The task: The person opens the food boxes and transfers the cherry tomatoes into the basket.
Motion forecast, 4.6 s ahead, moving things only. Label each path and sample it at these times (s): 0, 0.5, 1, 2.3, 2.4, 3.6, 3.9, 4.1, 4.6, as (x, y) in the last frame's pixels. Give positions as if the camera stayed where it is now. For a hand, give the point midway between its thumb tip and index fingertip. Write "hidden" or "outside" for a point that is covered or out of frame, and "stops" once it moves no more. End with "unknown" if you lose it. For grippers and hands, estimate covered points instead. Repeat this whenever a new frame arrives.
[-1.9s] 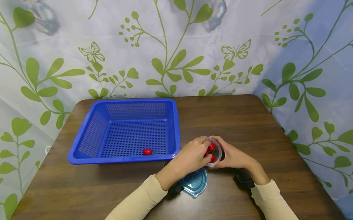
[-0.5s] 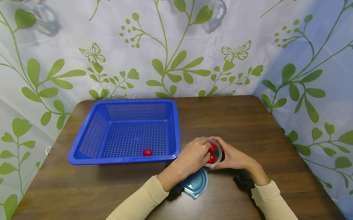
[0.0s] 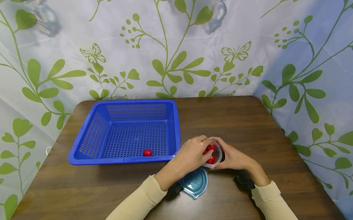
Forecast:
red cherry tomato: (208, 148) (202, 142) (195, 136) (172, 123) (169, 122) (163, 152) stops
left hand: (214, 149) (208, 144) (200, 139) (176, 125) (174, 124) (166, 125) (168, 125) (170, 127) (176, 128)

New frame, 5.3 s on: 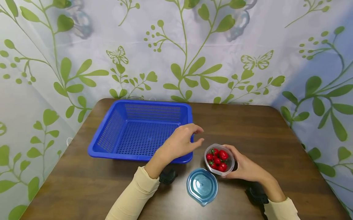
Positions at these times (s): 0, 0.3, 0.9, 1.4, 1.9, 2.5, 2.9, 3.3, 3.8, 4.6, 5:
red cherry tomato: (223, 155) (223, 155) (223, 155) (223, 155) (223, 155) (223, 155) (223, 155) (223, 155) (228, 162) stops
left hand: (206, 137) (210, 141) (219, 154) (221, 158) (220, 162) (222, 165) (225, 165) (227, 163) (231, 165) stops

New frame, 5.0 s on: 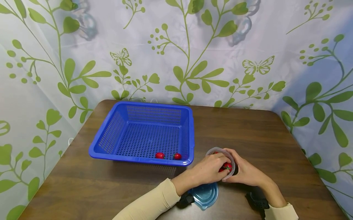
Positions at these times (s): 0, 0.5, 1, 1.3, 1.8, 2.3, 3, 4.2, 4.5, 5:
red cherry tomato: (228, 166) (227, 166) (228, 166) (228, 163) (227, 160) (219, 149) (206, 139) (188, 130) (184, 129) (175, 124)
left hand: (232, 168) (232, 167) (233, 168) (233, 167) (232, 161) (224, 151) (211, 141) (192, 132) (188, 130) (179, 126)

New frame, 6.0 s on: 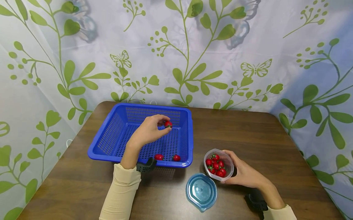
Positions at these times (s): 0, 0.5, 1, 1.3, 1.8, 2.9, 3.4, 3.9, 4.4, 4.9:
red cherry tomato: (168, 124) (166, 136) stops
left hand: (173, 126) (173, 126) (179, 128) (184, 129) (200, 139) (222, 161) (225, 164) (229, 173) (229, 176) (228, 178)

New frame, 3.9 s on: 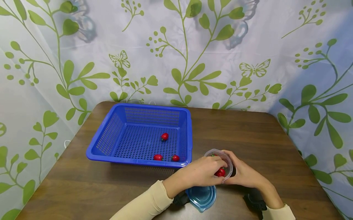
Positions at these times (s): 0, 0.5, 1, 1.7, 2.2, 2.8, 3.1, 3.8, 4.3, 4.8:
red cherry tomato: hidden hidden hidden hidden hidden hidden hidden (218, 161) (220, 163) (213, 154)
left hand: (228, 173) (228, 176) (227, 178) (225, 176) (225, 175) (226, 174) (229, 172) (229, 165) (226, 159) (218, 151)

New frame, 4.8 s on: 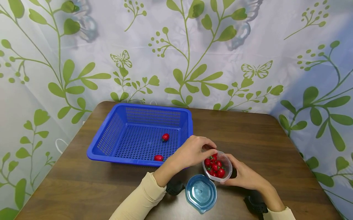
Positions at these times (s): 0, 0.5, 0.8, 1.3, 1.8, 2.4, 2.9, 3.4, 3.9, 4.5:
red cherry tomato: (215, 155) (205, 145) (200, 140) (190, 133) (182, 130) (169, 126) (163, 124) (158, 127) (159, 139) (159, 139)
left hand: (219, 152) (210, 142) (204, 138) (193, 131) (185, 127) (172, 124) (165, 121) (161, 120) (163, 120) (177, 122)

